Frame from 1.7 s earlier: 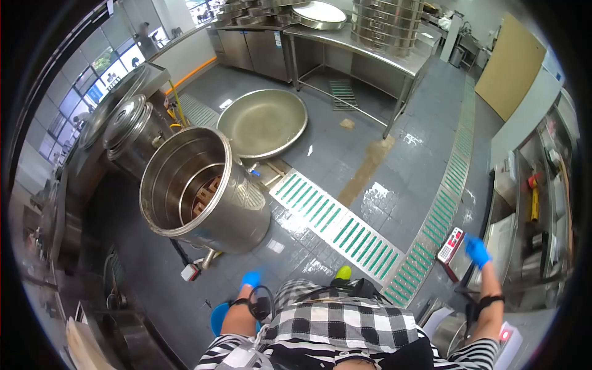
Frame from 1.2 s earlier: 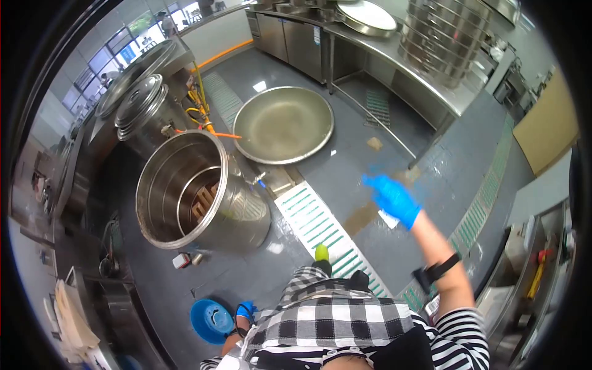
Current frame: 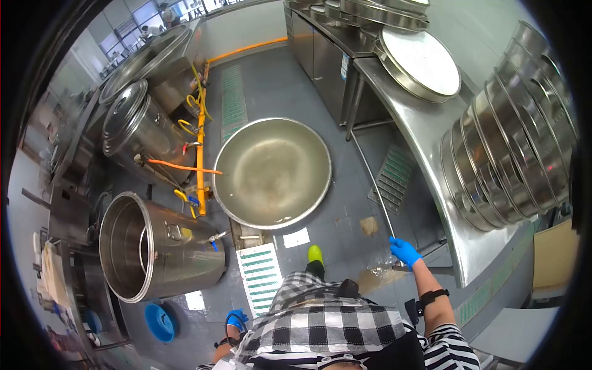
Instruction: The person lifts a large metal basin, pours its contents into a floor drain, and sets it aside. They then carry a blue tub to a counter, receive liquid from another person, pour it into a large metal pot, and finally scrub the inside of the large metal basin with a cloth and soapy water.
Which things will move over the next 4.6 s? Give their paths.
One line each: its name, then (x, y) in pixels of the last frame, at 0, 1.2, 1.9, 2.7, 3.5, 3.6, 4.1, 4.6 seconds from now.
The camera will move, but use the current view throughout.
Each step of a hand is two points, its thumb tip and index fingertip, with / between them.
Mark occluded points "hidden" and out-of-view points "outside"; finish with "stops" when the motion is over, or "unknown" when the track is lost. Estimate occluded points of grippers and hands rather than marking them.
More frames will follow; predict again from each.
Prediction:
left hand: (242, 310)/(244, 311) (296, 247)/(299, 250) (289, 160)/(292, 163) (298, 131)/(302, 134) (285, 97)/(288, 99) (297, 97)/(300, 98) (247, 92)/(249, 92) (267, 76)/(270, 77)
right hand: (391, 246)/(390, 239) (348, 112)/(342, 112) (315, 74)/(317, 77) (304, 72)/(304, 74) (226, 59)/(224, 63) (215, 62)/(213, 66) (185, 90)/(182, 95) (144, 146)/(138, 151)

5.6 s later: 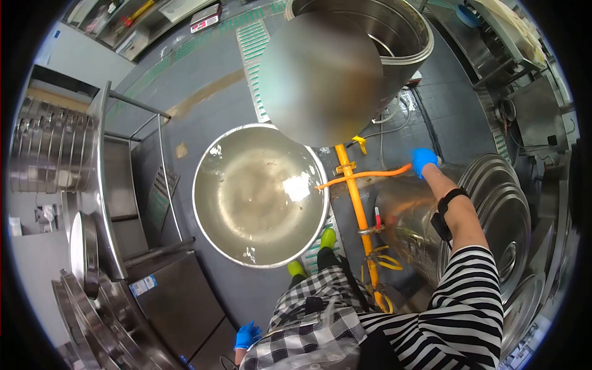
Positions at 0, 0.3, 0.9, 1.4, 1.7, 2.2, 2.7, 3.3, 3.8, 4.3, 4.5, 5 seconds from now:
large metal basin: (260, 195) (260, 195) (260, 195) (260, 195) (260, 195) (257, 202) (252, 208) (244, 221) (241, 232) (239, 232) (237, 230) (231, 229)
left hand: (255, 324)/(254, 324) (251, 327)/(253, 326) (205, 308)/(207, 309) (219, 292)/(221, 294) (223, 268)/(228, 270) (224, 254)/(232, 251) (218, 259)/(226, 256) (206, 267)/(214, 265) (201, 274)/(211, 273) (197, 270)/(206, 269) unknown
right hand: (416, 164)/(417, 161) (416, 165)/(418, 161) (322, 276)/(324, 266) (279, 275)/(280, 269) (276, 267)/(276, 269) (296, 258)/(295, 255) (278, 269)/(282, 267) (264, 285)/(267, 283) (260, 295)/(259, 296) (255, 294)/(257, 293) (251, 293)/(253, 292) (245, 292)/(247, 291)

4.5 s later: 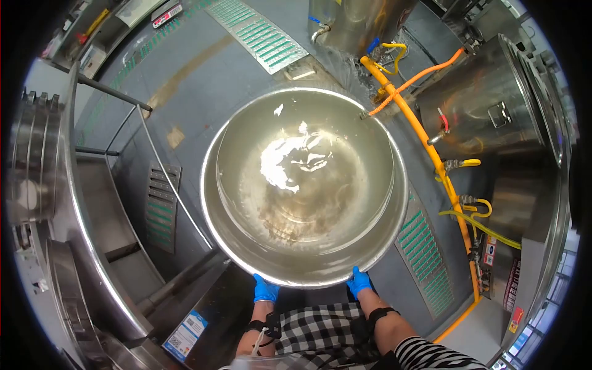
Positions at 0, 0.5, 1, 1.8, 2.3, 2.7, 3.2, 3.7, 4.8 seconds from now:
large metal basin: (303, 187) (295, 185) (291, 184) (285, 182) (283, 180) (281, 175) (300, 156) (288, 140) (285, 132)
right hand: (354, 266)/(353, 266) (350, 267)/(348, 266) (346, 265)/(343, 264) (343, 263)/(340, 262) (349, 258)/(345, 255) (351, 252)/(347, 247) (330, 245)/(322, 240) (355, 149)/(348, 148) (332, 139)/(334, 142)

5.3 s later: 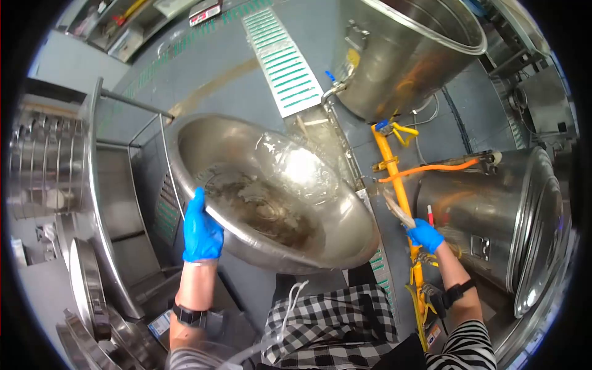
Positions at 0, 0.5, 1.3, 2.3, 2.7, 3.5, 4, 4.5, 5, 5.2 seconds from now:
large metal basin: (272, 196) (370, 135) (363, 136) (228, 213) (231, 195) (220, 113) stops
long bone: (401, 213) (432, 250) (437, 250) (409, 258) (396, 248) (361, 232) (238, 207) (166, 221) (187, 220) (190, 223)
left hand: (201, 190)/(215, 179) (350, 98)/(347, 104) (357, 97)/(353, 104) (158, 244)/(167, 237) (204, 266)/(209, 256) (203, 265)/(207, 267) (205, 274)/(209, 270) (160, 212)/(168, 209) (179, 217)/(185, 217) (183, 222)/(188, 221)
right hand: (407, 230)/(405, 228) (435, 266)/(435, 265) (438, 264)/(436, 263) (408, 280)/(407, 276) (399, 272)/(397, 269) (368, 246)/(363, 250) (252, 233)/(253, 225) (183, 230)/(171, 215) (200, 196)/(200, 193) (198, 195)/(198, 194)

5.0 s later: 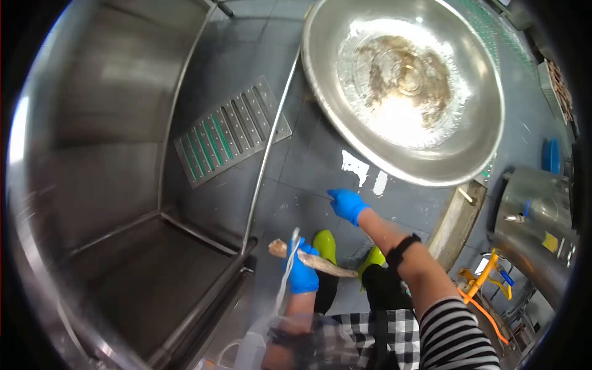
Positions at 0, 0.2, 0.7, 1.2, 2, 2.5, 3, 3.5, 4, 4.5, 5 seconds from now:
long bone: (311, 260) (303, 257) (289, 249) (340, 254) (378, 269) (382, 266) (376, 263) (387, 268) (404, 312) (275, 305) (569, 154)
metal drain grate with green inserts and open slots: (232, 131) (232, 131) (242, 134) (342, 195) (432, 200) (432, 213) (437, 216) (442, 217) (434, 216) stops
left hand: (292, 242)/(299, 241) (287, 242)/(294, 242) (268, 233)/(276, 235) (334, 234)/(338, 238) (380, 251)/(379, 254) (384, 247)/(382, 248) (378, 239)/(377, 243) (392, 248)/(390, 252) (426, 279)/(417, 281) (302, 276)/(301, 288) unknown
right hand: (333, 203)/(330, 192) (308, 175)/(306, 170) (281, 151)/(279, 147) (387, 224)/(383, 210) (403, 236)/(407, 226) (421, 272)/(424, 263) (422, 238)/(436, 232) (425, 250)/(437, 242) outside (487, 352)/(487, 344) (489, 336)/(490, 326)

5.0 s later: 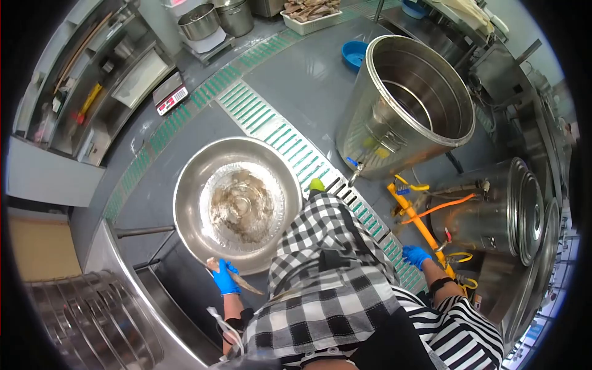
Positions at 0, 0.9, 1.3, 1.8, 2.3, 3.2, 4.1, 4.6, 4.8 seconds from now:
long bone: (233, 276) (227, 280) (224, 265) (232, 185) (209, 120) outside outside stops
left hand: (221, 260)/(224, 261) (217, 266)/(219, 268) (219, 252)/(222, 255) (232, 177)/(234, 179) (207, 110)/(209, 115) outside outside outside/(294, 0) outside
right hand: (402, 254)/(400, 246) (390, 210)/(389, 205) (392, 196)/(391, 189) (414, 124)/(418, 109) (382, 59)/(387, 53) (361, 12)/(362, 11) (346, 10)/(348, 13) (347, 29)/(347, 33) (349, 43)/(349, 48)

